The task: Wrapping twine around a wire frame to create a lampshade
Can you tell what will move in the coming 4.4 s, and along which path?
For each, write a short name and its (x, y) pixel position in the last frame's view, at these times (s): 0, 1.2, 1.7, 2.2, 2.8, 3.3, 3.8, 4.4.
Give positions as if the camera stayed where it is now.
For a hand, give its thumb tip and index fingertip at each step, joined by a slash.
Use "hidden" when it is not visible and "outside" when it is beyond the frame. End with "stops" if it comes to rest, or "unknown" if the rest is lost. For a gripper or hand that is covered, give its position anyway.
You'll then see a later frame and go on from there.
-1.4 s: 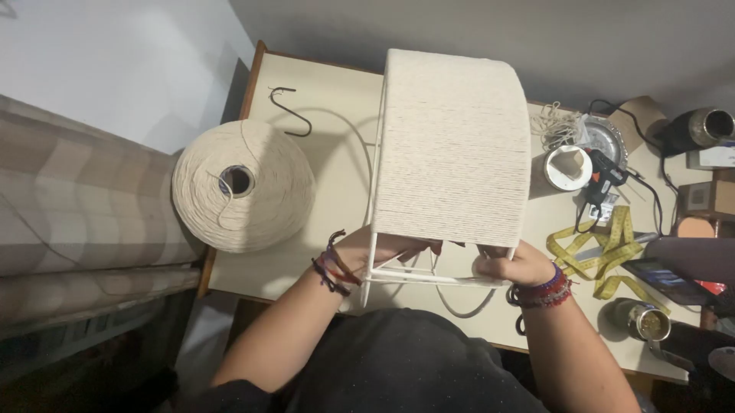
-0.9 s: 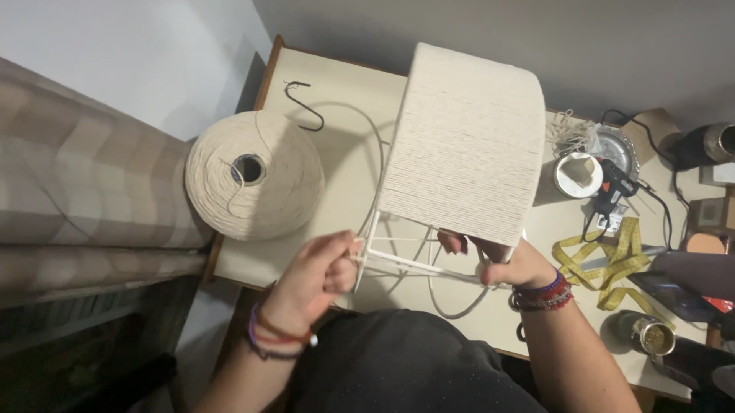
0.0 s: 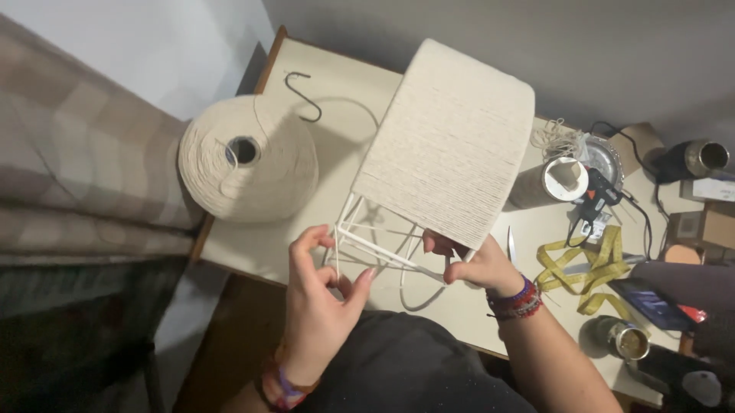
twine-wrapped wire lampshade frame: (442, 170) (442, 156) (440, 159) (442, 153) (443, 149) (442, 146) (445, 146) (446, 151)
loose strand of cream twine: (338, 255) (454, 282) (460, 278) (403, 295) (403, 249) (382, 262) (342, 229) (391, 265)
left hand: (368, 273)/(328, 233) (462, 316)/(447, 317) (442, 313)/(436, 331) (364, 293)/(360, 322) (420, 282)/(405, 241) (412, 274)/(388, 240) (385, 283)/(377, 247) (379, 280)/(381, 282)
right hand: (432, 272)/(426, 246) (457, 249)/(445, 220) (453, 246)/(464, 252) (458, 219)/(467, 229) (460, 219)/(458, 224) (467, 215)/(461, 219) (463, 214)/(471, 221) (459, 222)/(470, 228)

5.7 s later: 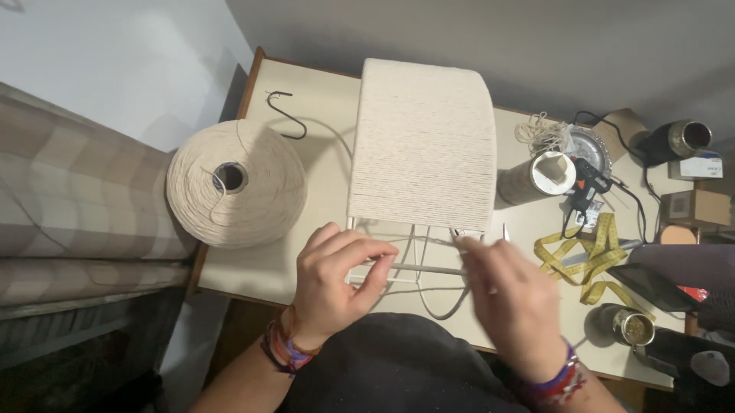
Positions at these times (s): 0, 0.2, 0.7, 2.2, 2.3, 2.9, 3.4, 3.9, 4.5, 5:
loose strand of cream twine: (436, 239) (403, 246) (416, 256) (397, 239) (389, 237) (328, 255) (385, 305) (290, 174) (487, 230) (414, 236)
left hand: (387, 253)/(394, 256) (388, 253)/(388, 253) (390, 256)/(391, 262) (346, 238)/(349, 256) (339, 237)/(342, 255) (342, 212)/(350, 212) (363, 204)/(370, 198) (249, 167)/(269, 173) (361, 222)/(343, 209) (388, 252)/(396, 242)
right hand: (458, 257)/(459, 246) (406, 273)/(394, 263) (408, 312)/(377, 268) (477, 249)/(458, 243) (474, 248)/(456, 248) (473, 258)/(456, 254) (465, 247)/(437, 204) (464, 235)/(433, 225) (518, 226)/(507, 246) (412, 255)/(395, 235)

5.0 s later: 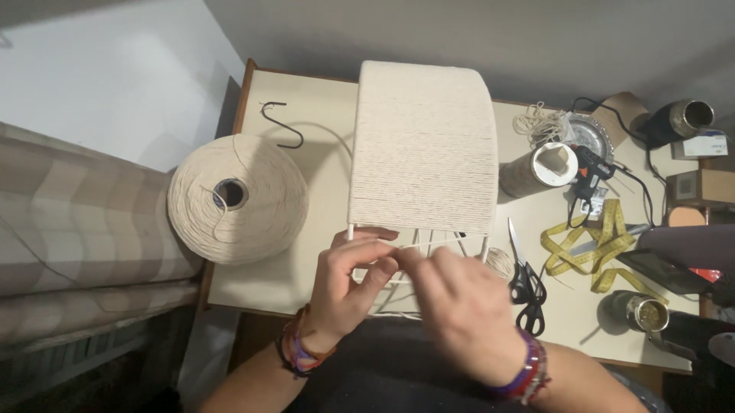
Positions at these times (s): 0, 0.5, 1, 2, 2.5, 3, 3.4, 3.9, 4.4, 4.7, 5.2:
twine-wrapped wire lampshade frame: (423, 170) (425, 168) (426, 169) (424, 174) (433, 173) (428, 174) (423, 173) (425, 179) stops
loose strand of cream twine: (419, 244) (407, 264) (440, 236) (425, 246) (434, 242) (428, 244) (423, 248) (334, 254) (400, 286) (402, 279) (447, 254)
left hand: (394, 263)/(402, 251) (387, 242)/(393, 256) (384, 241)/(392, 259) (393, 246)/(396, 267) (391, 244)/(394, 268) (388, 247)/(390, 265) (386, 252)/(392, 260) (336, 233)/(339, 239) (408, 216)/(413, 207) (416, 212)/(411, 192) (371, 239)/(372, 247)
right hand: (418, 265)/(400, 245) (440, 309)/(424, 296) (539, 265)/(547, 223) (465, 249)/(474, 246) (548, 262)/(524, 266) (488, 285)/(509, 262) (479, 255)/(470, 259) (482, 266)/(471, 268) (472, 263)/(451, 233) (472, 250)/(451, 236) (505, 228)/(472, 209)

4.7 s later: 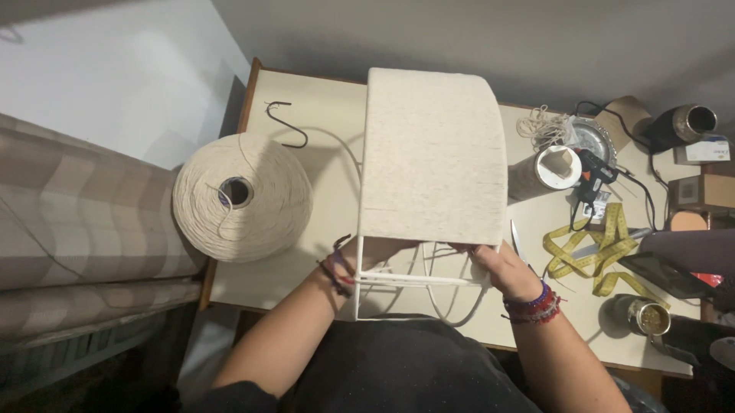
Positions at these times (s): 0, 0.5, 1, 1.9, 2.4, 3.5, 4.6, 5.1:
loose strand of cream twine: (402, 276) (448, 252) (506, 228) (411, 248) (419, 258) (416, 256) (323, 278) (381, 323)
left hand: (417, 210)/(413, 191) (373, 235)/(373, 244) (361, 234)/(350, 227) (380, 249)/(385, 244) (398, 262)/(397, 268) (386, 256)/(392, 255) (342, 213)/(338, 219) (380, 210)/(386, 216)
right hand: (472, 249)/(451, 235) (505, 227)/(473, 208) (548, 225)/(526, 240) (415, 295)/(380, 251) (417, 313)/(380, 277) (525, 311)/(541, 314) (474, 268)/(465, 284) (467, 262)/(433, 237)

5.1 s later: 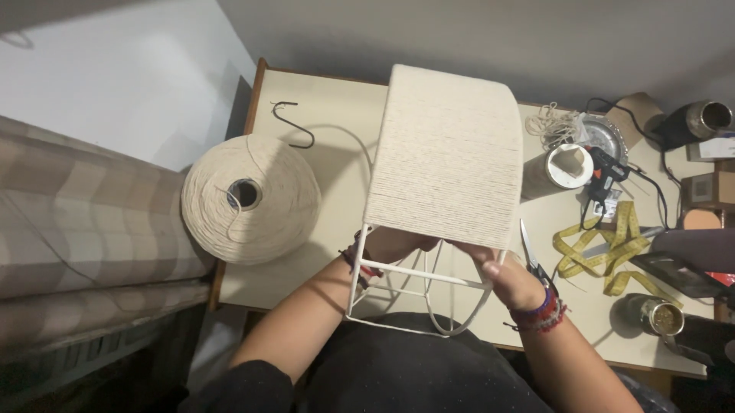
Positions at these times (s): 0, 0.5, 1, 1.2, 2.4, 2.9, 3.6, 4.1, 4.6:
loose strand of cream twine: (390, 326) (422, 334) (503, 277) (426, 269) (396, 221) (355, 250) (448, 243) (511, 239) (525, 228)
left hand: (389, 212)/(395, 218) (388, 258)/(380, 258) (376, 253)/(351, 236) (396, 265)/(402, 271) (343, 220)/(332, 246) (347, 224)/(353, 236) (429, 190)/(455, 203) (394, 248)/(389, 255) (382, 242)/(365, 242)
right hand: (477, 264)/(442, 239) (515, 245)/(495, 249) (540, 243)/(519, 255) (454, 274)/(443, 261) (521, 272)/(514, 262) (499, 265)/(473, 270) (485, 273)/(459, 234) (524, 244)/(505, 249) (542, 230)/(526, 233)

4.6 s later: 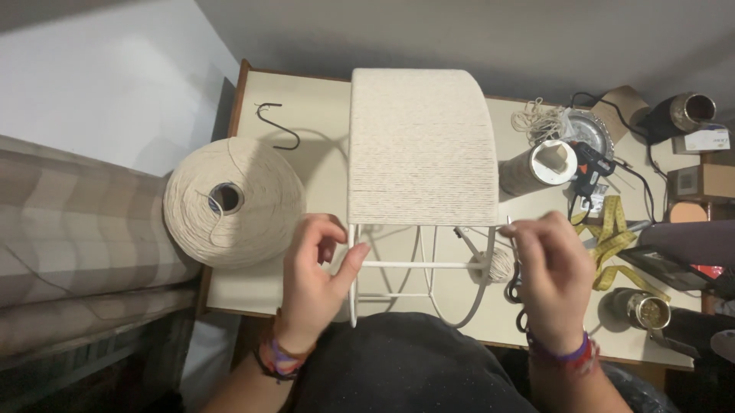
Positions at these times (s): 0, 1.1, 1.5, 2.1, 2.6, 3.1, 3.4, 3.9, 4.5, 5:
loose strand of cream twine: (505, 227) (353, 264) (347, 259) (386, 290) (498, 236) (497, 235) (440, 263) (379, 260) (348, 223) (335, 206)
left hand: (361, 245)/(343, 246) (329, 231)/(343, 230) (341, 223)/(353, 218) (400, 213)/(420, 186) (368, 234)/(367, 243) (365, 236)/(337, 209) (424, 284)/(434, 273) (382, 252)/(386, 230) (333, 229)/(327, 219) (336, 219)/(337, 204)
right hand: (522, 229)/(506, 233) (507, 259)/(503, 256) (473, 263)/(449, 255) (462, 259)/(434, 216) (510, 237)/(490, 248) (497, 232)/(500, 236) (423, 276)/(423, 271) (410, 316)/(406, 290) (469, 261)/(490, 252) (468, 261)/(486, 257)

